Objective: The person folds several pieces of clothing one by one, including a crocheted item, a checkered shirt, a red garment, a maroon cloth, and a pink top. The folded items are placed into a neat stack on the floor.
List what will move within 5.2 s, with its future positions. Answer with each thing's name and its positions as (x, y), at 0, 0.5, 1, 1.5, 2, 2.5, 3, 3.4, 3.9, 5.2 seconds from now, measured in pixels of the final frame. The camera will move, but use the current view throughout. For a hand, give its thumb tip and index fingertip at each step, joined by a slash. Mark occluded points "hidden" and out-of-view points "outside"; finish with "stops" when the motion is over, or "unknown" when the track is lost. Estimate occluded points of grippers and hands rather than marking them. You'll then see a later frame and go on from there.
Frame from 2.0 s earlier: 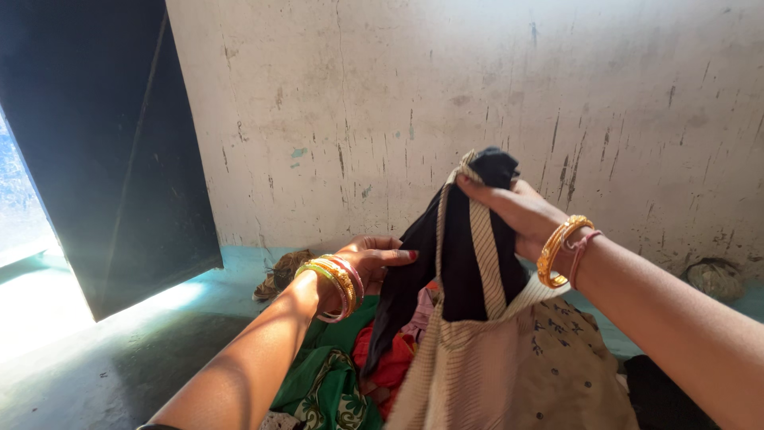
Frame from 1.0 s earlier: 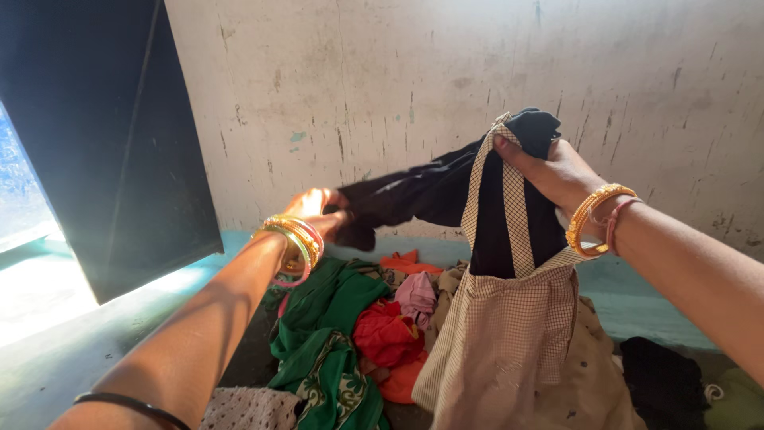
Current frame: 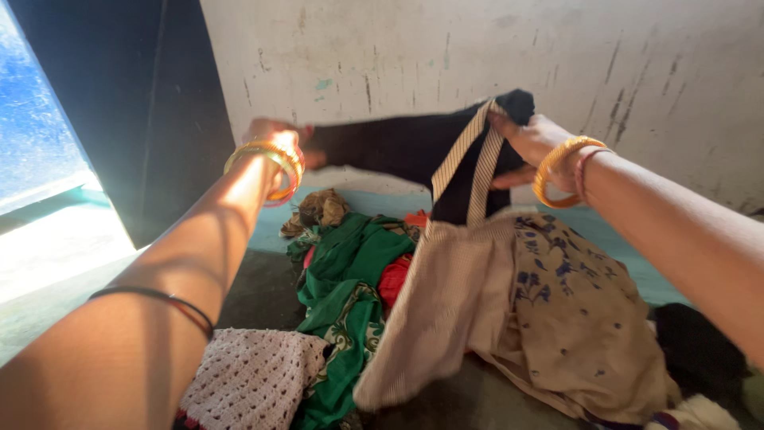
black and beige checkered garment: (451, 227) (409, 235) (418, 350) (432, 373) (436, 369) (421, 326) (407, 321) (403, 308) (404, 315) (401, 296)
left hand: (301, 126)/(307, 125) (295, 201)/(293, 205) (344, 265)/(340, 268) (398, 297)/(390, 286) (423, 329)/(407, 324) (377, 285)/(389, 319) (392, 322)/(389, 322) (379, 316)/(376, 320) (375, 314)/(373, 319) (397, 296)/(383, 279)
right hand: (491, 108)/(498, 125) (478, 217)/(482, 198) (481, 405)/(491, 391) outside outside (426, 268)/(425, 267) (395, 279)/(416, 255) (404, 393)/(396, 324) (440, 351)/(415, 321) (431, 316)/(419, 291)

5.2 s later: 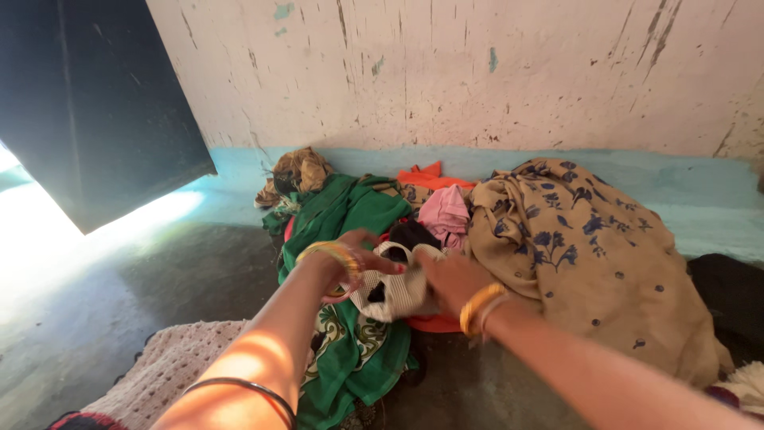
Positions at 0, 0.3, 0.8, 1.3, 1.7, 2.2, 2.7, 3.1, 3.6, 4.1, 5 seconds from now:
black and beige checkered garment: (400, 277) (445, 284) outside outside outside outside outside outside outside outside hidden
red blouse with gold trim: (418, 272) (418, 272) (418, 272) (418, 272) (418, 272) (418, 272) (418, 272) (418, 272) (418, 272) (418, 272) (396, 222)
left hand: (395, 270)/(375, 248) (424, 273)/(425, 207) (636, 329)/(606, 275) outside outside outside outside outside/(703, 371) (497, 245)/(483, 166) (403, 272)/(390, 212) (391, 257)/(381, 220)
right hand: (437, 289)/(421, 260) (442, 237)/(431, 201) (715, 357)/(666, 307) outside outside outside outside outside/(743, 406) (518, 200)/(503, 179) (418, 240)/(416, 216) (402, 189)/(402, 188)

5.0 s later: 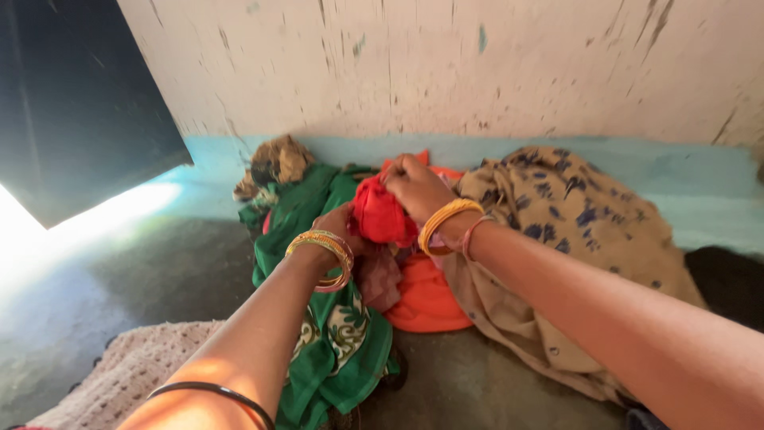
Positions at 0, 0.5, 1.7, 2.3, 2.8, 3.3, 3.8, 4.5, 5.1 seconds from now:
red blouse with gold trim: (382, 215) (430, 247) (436, 281) (488, 271) (461, 290) (476, 288) (485, 257) (503, 183) (504, 276)
left hand: (376, 252)/(366, 212) (370, 192)/(360, 201) (409, 121)/(433, 130) (404, 191)/(402, 183) (370, 204)/(363, 197) (439, 180)/(432, 176) (467, 217)/(421, 183) (376, 213)/(373, 183) (326, 218)/(317, 209)
right hand: (388, 178)/(388, 177) (463, 84)/(438, 119) (398, 175)/(426, 135) (518, 143)/(499, 159) (511, 221)/(503, 210) (468, 214)/(466, 172) (527, 97)/(524, 103) (609, 64)/(614, 70) (587, 124)/(592, 86)

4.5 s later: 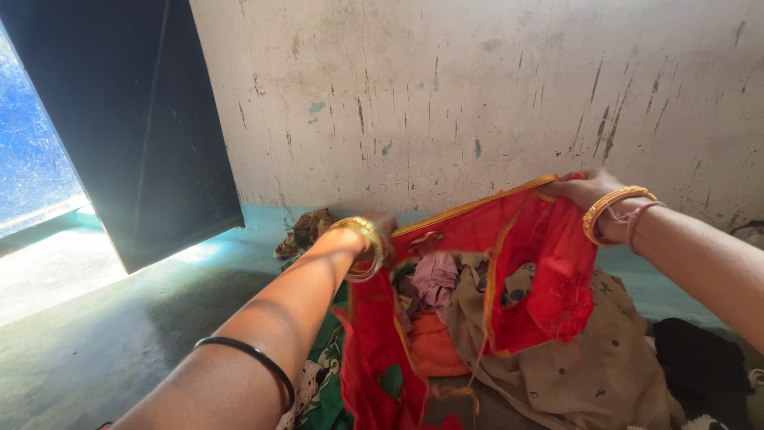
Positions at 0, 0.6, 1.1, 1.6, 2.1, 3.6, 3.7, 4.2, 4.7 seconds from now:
red blouse with gold trim: (477, 257) (476, 320) (440, 331) (443, 301) (456, 285) (449, 287) (449, 288) (447, 266) (400, 290)
left hand: (391, 271)/(390, 251) (358, 270)/(351, 265) (420, 272)/(411, 255) (359, 252)/(359, 240) (352, 254)/(350, 245) (409, 263)/(409, 262) (402, 239)/(406, 248) (409, 265)/(411, 249) (396, 200)/(400, 192)
right hand: (540, 188)/(549, 189) (525, 223)/(534, 199) (452, 260)/(446, 257) (481, 220)/(487, 230) (522, 205)/(527, 215) (469, 196)/(461, 199) (477, 197)/(468, 200) (478, 167)/(465, 168) (458, 176)/(442, 189)

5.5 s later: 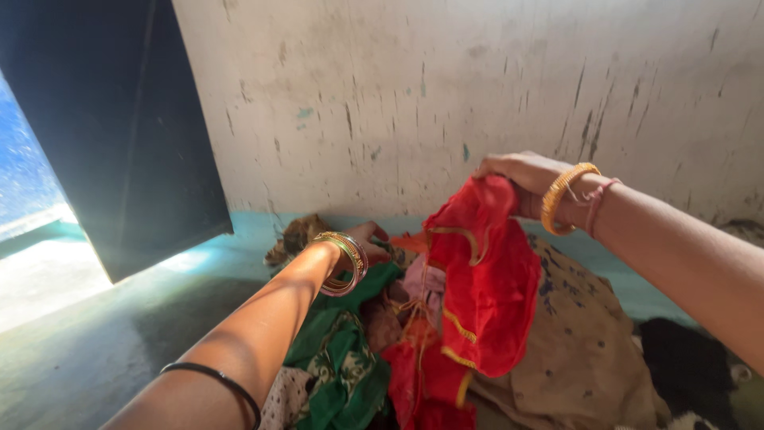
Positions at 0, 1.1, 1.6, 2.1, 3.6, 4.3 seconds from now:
red blouse with gold trim: (472, 305) (453, 385) (433, 316) (397, 303) (423, 283) (428, 329)
left hand: (389, 259)/(383, 239) (376, 356)/(370, 346) (370, 229)/(368, 224) (380, 177)/(403, 151) (369, 166)/(349, 152) (318, 197)/(338, 192)
right hand: (474, 170)/(475, 180) (471, 304)/(470, 307) (495, 252)/(523, 211) (400, 214)/(400, 225) (437, 181)/(435, 200) (494, 231)/(478, 218)

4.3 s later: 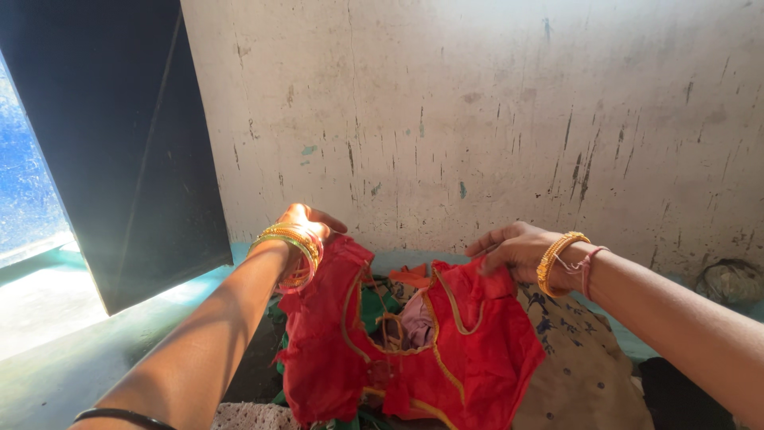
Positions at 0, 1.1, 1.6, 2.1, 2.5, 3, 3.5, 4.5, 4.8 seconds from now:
red blouse with gold trim: (424, 364) (428, 337) (411, 338) (423, 338) (411, 339) (409, 358) (416, 357) (423, 352) (419, 349)
left hand: (319, 236)/(337, 231) (383, 256)/(380, 246) (380, 262)/(377, 252) (382, 260)/(370, 272) (372, 251)/(358, 260) (399, 291)/(402, 268) (407, 297)/(410, 296) (433, 279)/(433, 274) (420, 274)/(424, 272)
right hand: (483, 268)/(469, 256) (471, 273)/(462, 256) (465, 300)/(473, 302) (476, 280)/(484, 267) (475, 298)/(482, 288) (445, 296)/(445, 291) (451, 285)/(437, 294) (447, 277)/(436, 262) (443, 265)/(436, 260)

